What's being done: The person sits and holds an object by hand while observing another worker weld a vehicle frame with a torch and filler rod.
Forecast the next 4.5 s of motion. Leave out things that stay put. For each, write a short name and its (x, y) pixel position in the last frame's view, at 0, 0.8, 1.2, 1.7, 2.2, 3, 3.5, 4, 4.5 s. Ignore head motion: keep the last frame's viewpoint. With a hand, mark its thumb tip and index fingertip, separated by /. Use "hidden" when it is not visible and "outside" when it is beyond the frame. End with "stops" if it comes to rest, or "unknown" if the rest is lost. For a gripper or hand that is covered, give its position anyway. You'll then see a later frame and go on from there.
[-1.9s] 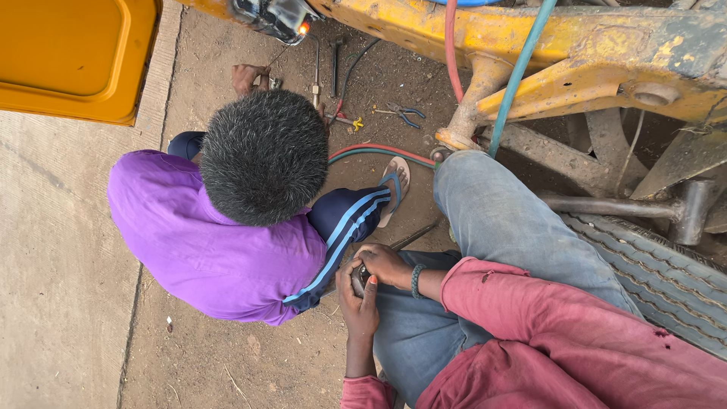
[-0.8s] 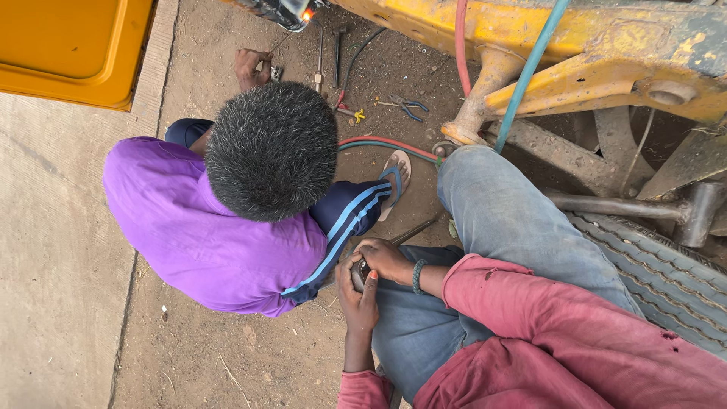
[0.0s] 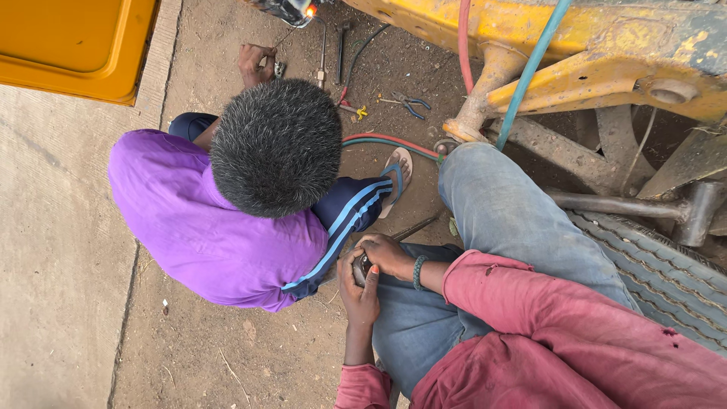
right hand: (363, 245)/(358, 252) (365, 242)/(358, 249) (364, 243)/(358, 250) (365, 245)/(360, 252) (366, 246)/(361, 254) (372, 239)/(366, 248) (374, 234)/(365, 246) stops

